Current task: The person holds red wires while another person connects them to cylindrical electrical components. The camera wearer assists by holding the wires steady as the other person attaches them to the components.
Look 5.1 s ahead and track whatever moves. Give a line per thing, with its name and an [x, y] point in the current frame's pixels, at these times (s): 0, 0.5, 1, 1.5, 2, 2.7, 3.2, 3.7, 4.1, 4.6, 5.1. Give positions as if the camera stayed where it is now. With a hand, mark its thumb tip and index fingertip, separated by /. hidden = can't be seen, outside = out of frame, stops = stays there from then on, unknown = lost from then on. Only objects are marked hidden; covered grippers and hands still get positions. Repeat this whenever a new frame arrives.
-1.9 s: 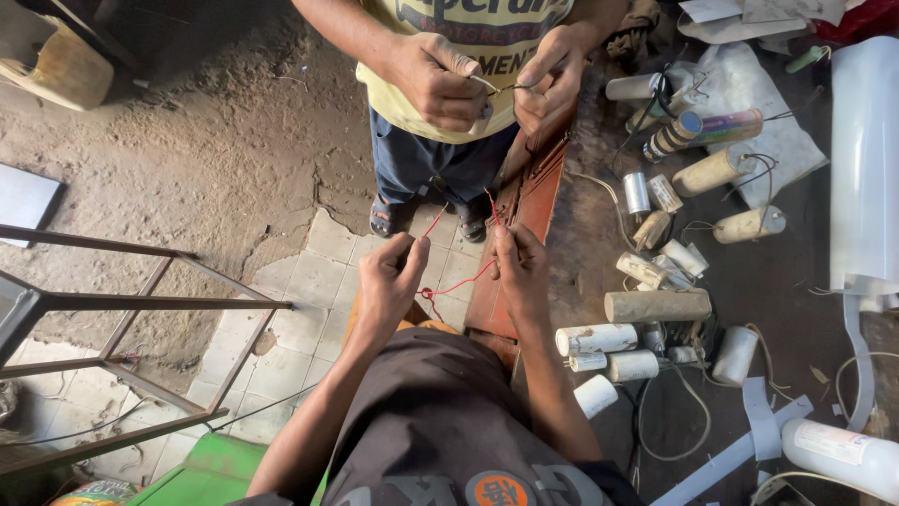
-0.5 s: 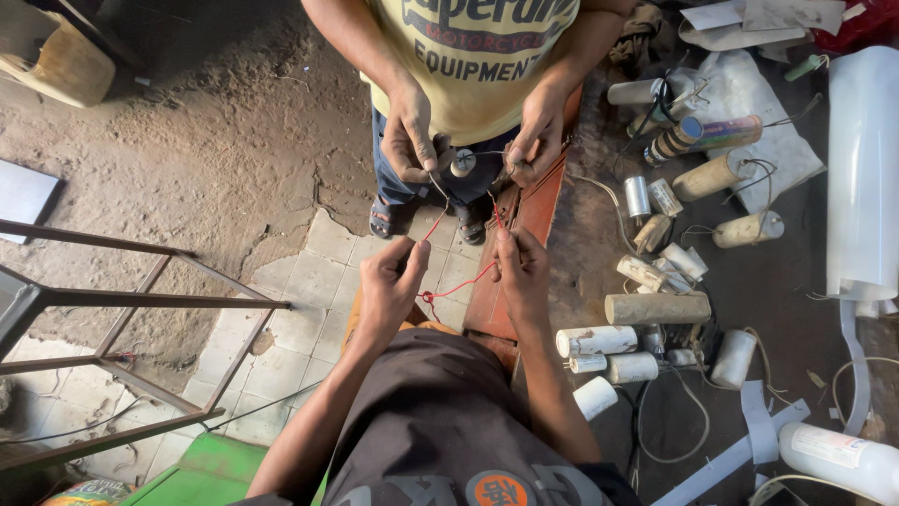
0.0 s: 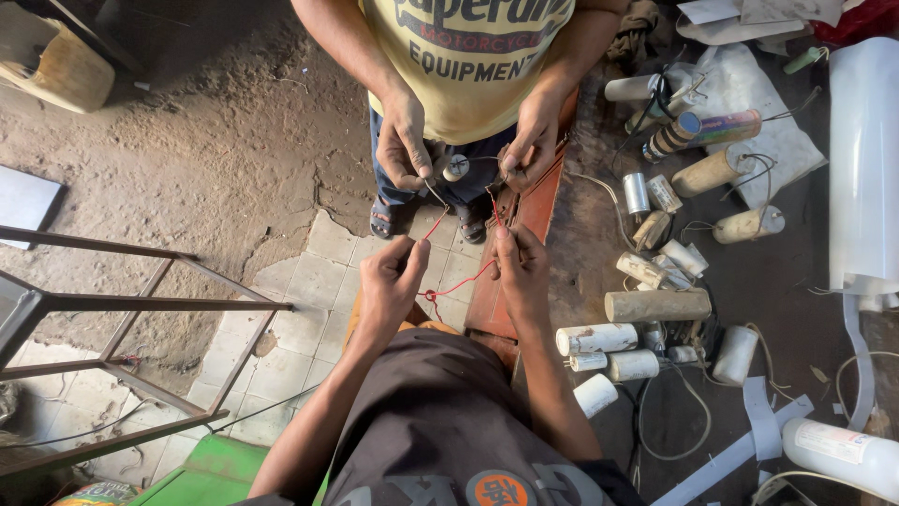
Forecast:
red test wires: [431, 295] [432, 295] [429, 295] [431, 295] [428, 297] [437, 328] [426, 302] [430, 303] [432, 303] [431, 301] [439, 298]
left hand: [425, 242]/[414, 266] [424, 242]/[412, 265] [424, 242]/[412, 266] [423, 241]/[411, 266] [419, 242]/[410, 263] [436, 252]/[437, 257] [417, 245]/[408, 266] [420, 253]/[417, 279] [421, 258]/[416, 282] [427, 263]/[431, 279] [441, 259]/[442, 259]
right hand: [501, 228]/[498, 255] [501, 233]/[497, 256] [501, 230]/[495, 254] [507, 235]/[503, 260] [503, 247]/[497, 265] unknown

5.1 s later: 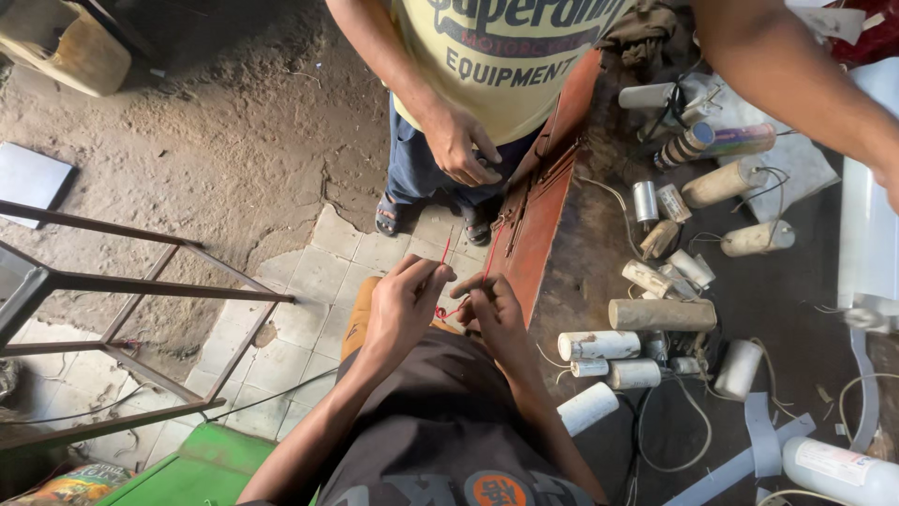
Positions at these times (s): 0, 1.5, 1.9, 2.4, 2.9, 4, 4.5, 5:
red test wires: [441, 312] [477, 276] [472, 297] [464, 312] [493, 274] [455, 306] stops
left hand: [446, 273]/[446, 273] [452, 346]/[451, 342] [457, 341]/[453, 340] [460, 336]/[453, 337] [467, 295]/[479, 288] [430, 257]/[437, 274] [436, 249]/[434, 269] [438, 254]/[436, 273]
right hand: [474, 292]/[467, 290] [475, 316]/[464, 316] [479, 322]/[462, 323] [493, 315]/[476, 319] [501, 294]/[483, 316] [540, 268]/[515, 269] [525, 258]/[508, 268] [521, 265]/[504, 274]

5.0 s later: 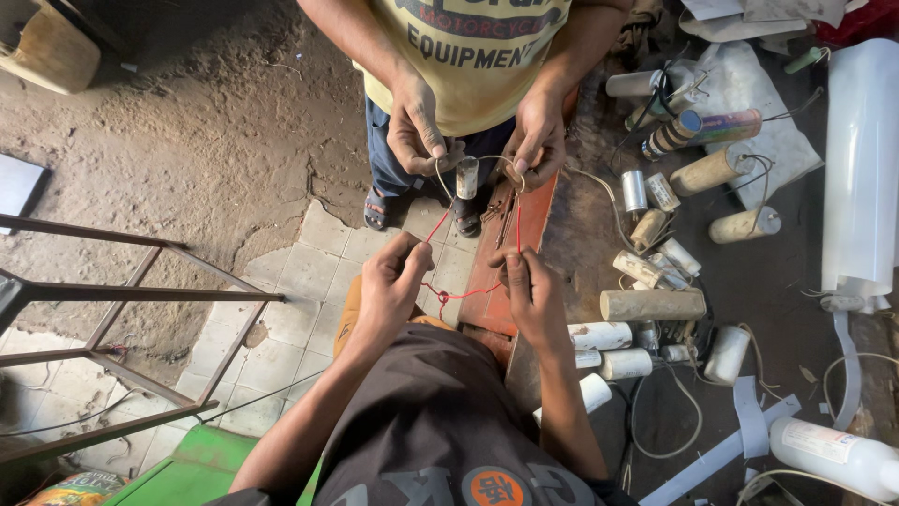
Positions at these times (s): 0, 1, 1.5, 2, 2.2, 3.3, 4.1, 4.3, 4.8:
red test wires: [442, 297] [451, 294] [444, 291] [439, 292] [438, 290] [435, 317] [442, 304] stops
right hand: [510, 256]/[494, 265] [521, 248]/[503, 248] [511, 245]/[499, 247] [508, 244]/[497, 247] [510, 243]/[498, 247] [521, 245]/[511, 233] [518, 261]/[505, 251] stops

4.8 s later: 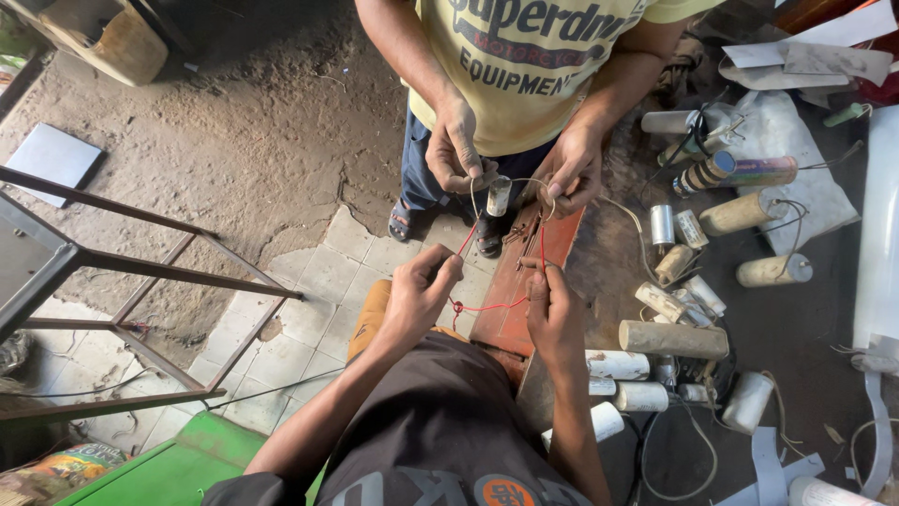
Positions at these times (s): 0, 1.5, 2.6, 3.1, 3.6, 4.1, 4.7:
red test wires: [458, 306] [452, 319] [503, 293] [495, 290] [479, 338] [470, 303] [516, 289]
left hand: [457, 260]/[457, 274] [455, 272]/[453, 286] [448, 262]/[450, 287] [444, 269]/[450, 293] [478, 301]/[474, 319] [440, 284]/[435, 307] [444, 265]/[442, 291]
right hand: [537, 272]/[526, 262] [526, 285]/[518, 273] [551, 283]/[534, 291] [543, 283]/[527, 292] [572, 303]/[560, 322] [537, 295]/[528, 312] [540, 288]/[535, 306]

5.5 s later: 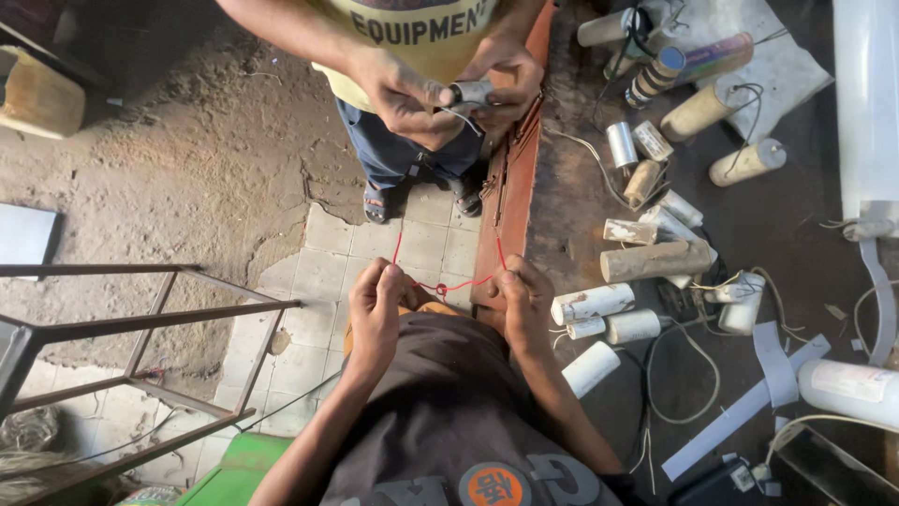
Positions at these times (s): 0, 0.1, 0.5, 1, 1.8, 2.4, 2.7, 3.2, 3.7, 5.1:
red test wires: [441, 288] [438, 287] [423, 282] [423, 271] stops
left hand: [393, 264]/[401, 290] [394, 261]/[401, 286] [397, 247]/[404, 270] [397, 224]/[394, 249] [396, 213]/[392, 239] [397, 213]/[392, 239] [397, 215]/[392, 240] stops
right hand: [505, 274]/[507, 293] [509, 268]/[510, 288] [518, 245]/[518, 267] [500, 215]/[505, 239] [485, 199]/[493, 227] [483, 201]/[491, 226] [482, 200]/[490, 227] [480, 201]/[484, 227] stops

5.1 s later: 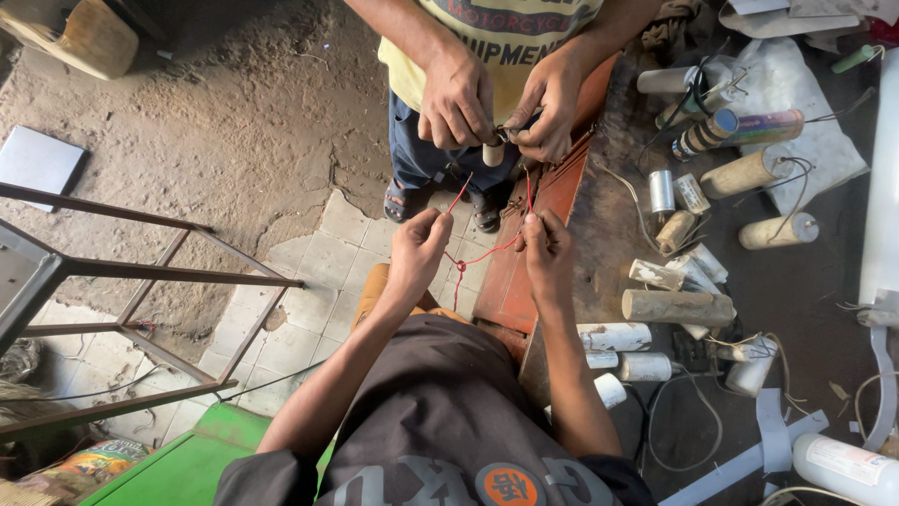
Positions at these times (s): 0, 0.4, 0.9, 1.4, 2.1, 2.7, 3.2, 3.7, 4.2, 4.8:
red test wires: [461, 266] [462, 267] [460, 268] [460, 269] [462, 268] [482, 263] [482, 214] [495, 212] [494, 266] [486, 263]
left hand: [446, 217]/[438, 241] [447, 217]/[438, 243] [447, 218]/[436, 244] [446, 220]/[437, 245] [447, 225]/[438, 249] [435, 239]/[439, 263] [440, 242]/[439, 267] [441, 241]/[439, 267] [442, 243]/[443, 268] [449, 225]/[449, 251]
right hand: [532, 217]/[528, 242] [533, 216]/[531, 242] [531, 217]/[527, 242] [530, 220]/[524, 242] [530, 224]/[524, 248] [512, 239]/[510, 261] [493, 235]/[491, 251] [506, 228]/[504, 249] [532, 230]/[527, 249] [552, 234]/[539, 251]

